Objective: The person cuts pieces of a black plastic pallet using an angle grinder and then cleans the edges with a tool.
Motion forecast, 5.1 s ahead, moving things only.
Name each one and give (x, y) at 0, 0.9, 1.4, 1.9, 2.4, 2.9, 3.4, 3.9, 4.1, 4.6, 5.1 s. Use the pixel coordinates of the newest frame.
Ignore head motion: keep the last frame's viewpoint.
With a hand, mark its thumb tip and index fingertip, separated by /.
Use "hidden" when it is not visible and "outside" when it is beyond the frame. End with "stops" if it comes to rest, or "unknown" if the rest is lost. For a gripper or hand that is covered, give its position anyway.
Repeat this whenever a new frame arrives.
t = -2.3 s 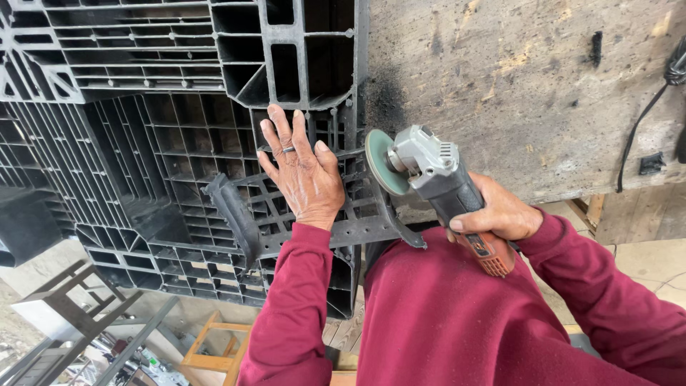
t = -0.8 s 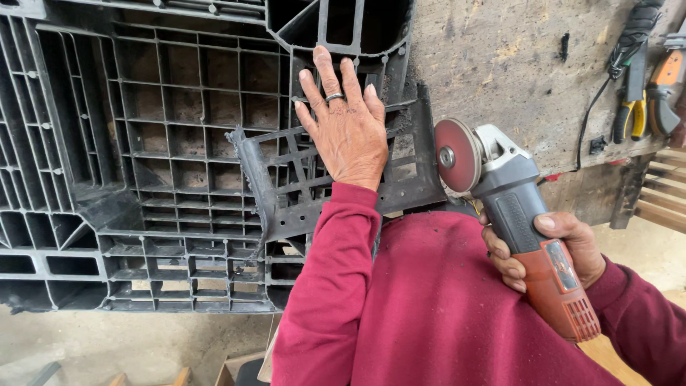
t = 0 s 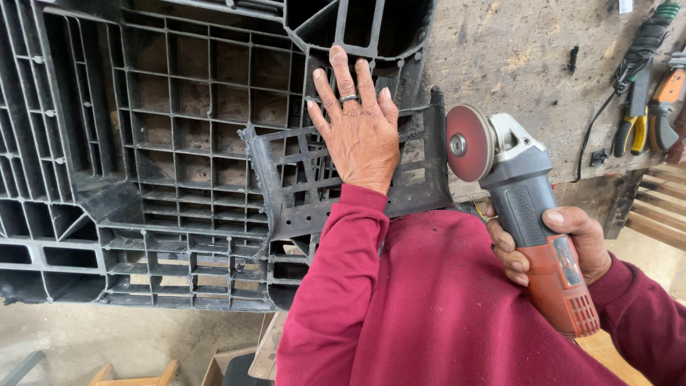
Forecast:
orange and gray angle grinder: (520, 198) (528, 184) (526, 188) (526, 193) (523, 197) (516, 210) (534, 208) (493, 203) (480, 205) (472, 208) (471, 204)
cut black plastic lattice piece: (346, 169) (349, 167) (349, 165) (347, 164) (347, 162) (342, 162) (341, 168) (357, 175) (359, 175) (355, 175) (353, 173)
left hand: (383, 93)/(358, 61) (385, 92)/(360, 60) (386, 91)/(359, 58) (383, 87)/(356, 56) (382, 85)/(355, 54) (376, 84)/(349, 54) (373, 88)/(346, 57) (365, 100)/(340, 69) (363, 101)/(334, 71) (358, 101)/(328, 70) (354, 101)/(324, 70)
right hand: (555, 214)/(493, 212) (561, 195)/(497, 196) (559, 199)/(496, 200) (559, 205)/(494, 204) (558, 211)/(494, 208) (548, 223)/(489, 219) (553, 225)/(510, 213) (508, 232)/(476, 208) (492, 234)/(462, 203) (484, 238)/(455, 214) (484, 233)/(454, 206)

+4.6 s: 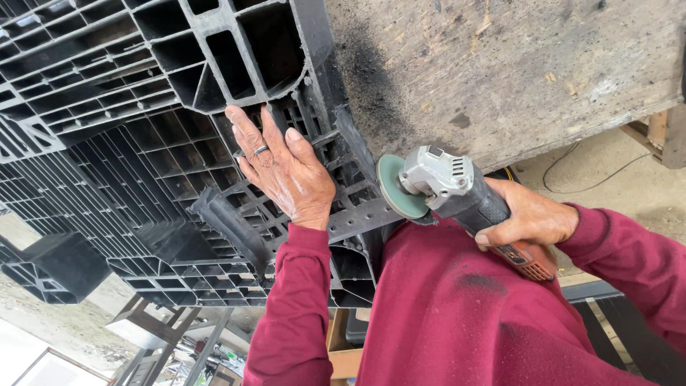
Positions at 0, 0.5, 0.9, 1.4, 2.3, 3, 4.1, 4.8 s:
orange and gray angle grinder: (474, 205) (470, 201) (474, 194) (472, 195) (460, 189) (474, 194) (457, 169) (458, 173)
right hand: (480, 243)/(457, 210) (480, 238)/(453, 202) (480, 230)/(459, 199) (475, 233)/(454, 197) (464, 225)/(445, 190) (481, 227)/(462, 201) (464, 203)/(445, 178) (465, 204)/(442, 183)

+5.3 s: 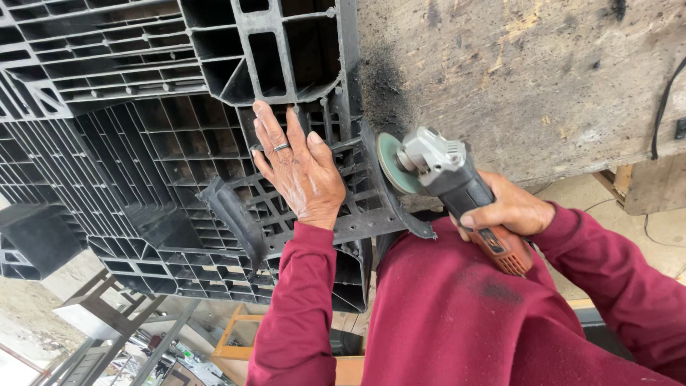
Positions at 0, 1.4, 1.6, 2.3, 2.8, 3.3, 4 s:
orange and gray angle grinder: (462, 193) (479, 211) (467, 202) (460, 189) (456, 179) (478, 210) (474, 194)
left hand: (313, 136)/(289, 108) (309, 133)/(284, 106) (309, 134)/(284, 106) (309, 132)/(284, 103) (307, 132)/(282, 103) (302, 128)/(278, 99) (302, 130)/(279, 104)
right hand: (466, 220)/(440, 189) (486, 246)/(463, 212) (469, 232)/(451, 198) (465, 222)/(440, 189) (463, 206)/(439, 179) (483, 244)/(464, 207) (485, 225)/(460, 198)

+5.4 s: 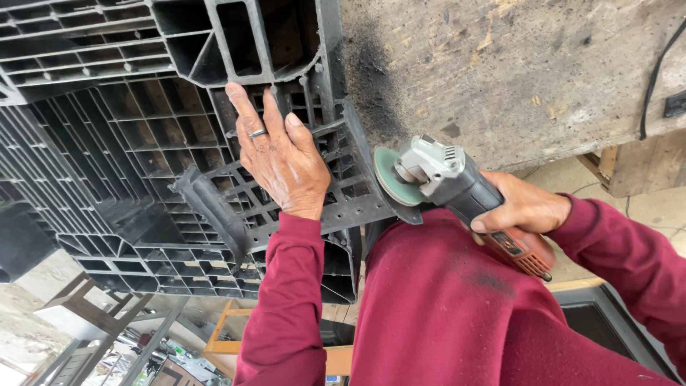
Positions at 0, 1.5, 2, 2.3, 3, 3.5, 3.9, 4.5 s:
orange and gray angle grinder: (467, 196) (499, 187) (517, 172) (528, 168) (477, 173) (456, 177) (445, 181) (448, 185)
cut black plastic lattice piece: (292, 186) (289, 172) (293, 168) (281, 174) (291, 184) (287, 172) stops
left hand: (291, 119)/(267, 94) (294, 100)/(256, 81) (333, 141)/(296, 104) (296, 174)/(265, 153) (343, 195)/(310, 163) (307, 120)/(285, 85) (307, 115)/(284, 79) (307, 116)/(284, 78)
right hand: (478, 227)/(457, 207) (506, 222)/(488, 180) (513, 204)/(504, 171) (519, 201)/(512, 172) (481, 211)/(461, 170) (465, 203)/(443, 185) (454, 207)/(434, 201) (454, 211)/(440, 213)

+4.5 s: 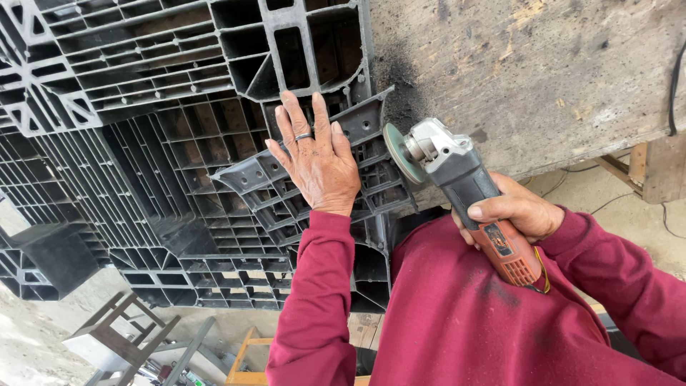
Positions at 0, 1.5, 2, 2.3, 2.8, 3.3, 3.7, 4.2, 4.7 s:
orange and gray angle grinder: (467, 188) (472, 195) (462, 179) (470, 194) (459, 170) (469, 199) (465, 193) (461, 176) (447, 151)
left hand: (336, 127)/(316, 93) (329, 127)/(310, 94) (327, 124)/(307, 93) (326, 123)/(306, 92) (324, 123)/(305, 92) (324, 122)/(304, 91) (327, 123)/(308, 89) (322, 123)/(302, 91) (322, 123)/(301, 89)
right hand: (475, 211)/(460, 215) (485, 221)/(460, 211) (470, 200)/(454, 194) (480, 218)/(462, 211) (471, 194)/(449, 179) (474, 224)/(450, 199) (471, 219)/(450, 199) (471, 198)/(456, 201) (454, 174)/(433, 166)

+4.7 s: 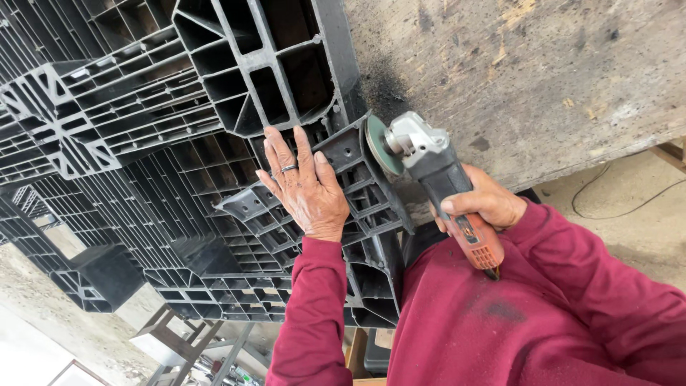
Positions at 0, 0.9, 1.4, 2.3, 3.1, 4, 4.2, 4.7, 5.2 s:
orange and gray angle grinder: (443, 179) (440, 188) (452, 199) (449, 200) (439, 202) (440, 193) (440, 188) (437, 181) (438, 196)
right hand: (448, 205)/(431, 191) (444, 216)/(432, 213) (461, 225)/(446, 218) (455, 224)/(437, 211) (445, 231)/(426, 205) (448, 220)/(424, 203) (445, 216)/(426, 195) (443, 207)/(426, 201) (445, 224)/(425, 204)

